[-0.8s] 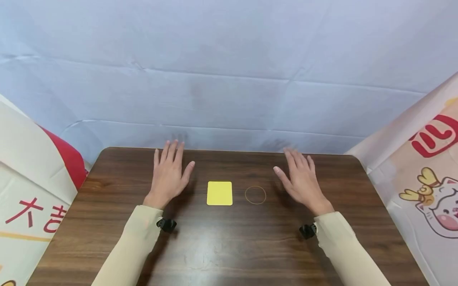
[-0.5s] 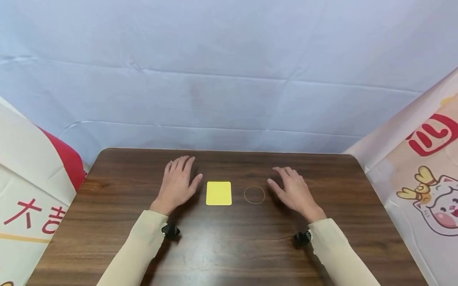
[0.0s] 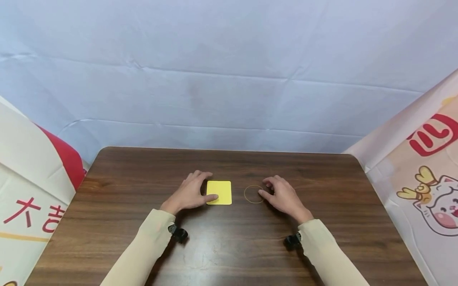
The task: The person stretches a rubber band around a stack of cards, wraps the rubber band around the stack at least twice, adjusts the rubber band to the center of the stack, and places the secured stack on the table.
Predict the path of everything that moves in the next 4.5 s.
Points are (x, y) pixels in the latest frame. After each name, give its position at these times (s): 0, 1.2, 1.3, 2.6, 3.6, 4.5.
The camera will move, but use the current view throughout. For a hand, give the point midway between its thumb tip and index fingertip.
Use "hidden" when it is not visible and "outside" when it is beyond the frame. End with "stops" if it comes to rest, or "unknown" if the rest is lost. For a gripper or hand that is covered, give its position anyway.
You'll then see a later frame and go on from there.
stack of yellow cards: (219, 192) (219, 193) (219, 192) (220, 189) (222, 184) (229, 188)
thin tan rubber band: (255, 195) (254, 195) (254, 195) (257, 193) (262, 188) (247, 191)
left hand: (220, 185) (219, 195) (219, 194) (220, 188) (221, 185) (229, 187)
right hand: (266, 187) (266, 189) (266, 189) (262, 187) (261, 188) (245, 194)

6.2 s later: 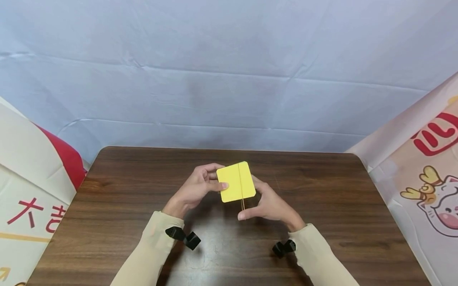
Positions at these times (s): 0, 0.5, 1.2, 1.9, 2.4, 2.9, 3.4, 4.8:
stack of yellow cards: (236, 182) (229, 175) (224, 168) (217, 161) (222, 173) (231, 193) (235, 200) (234, 188)
thin tan rubber band: (241, 188) (236, 188) (231, 199) (225, 179) (225, 185) (232, 198) (235, 200) (230, 189)
left hand: (235, 179) (228, 174) (223, 170) (216, 162) (221, 173) (230, 190) (236, 197) (231, 189)
right hand: (240, 199) (239, 216) (240, 206) (245, 188) (245, 188) (250, 192) (245, 197) (247, 187)

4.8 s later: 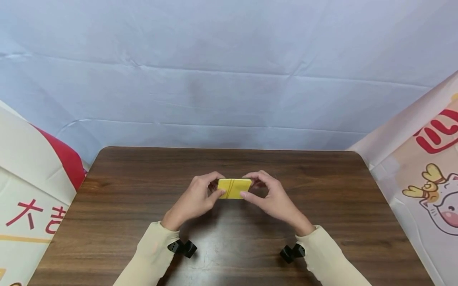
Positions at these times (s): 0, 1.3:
right hand: (247, 187) (241, 194)

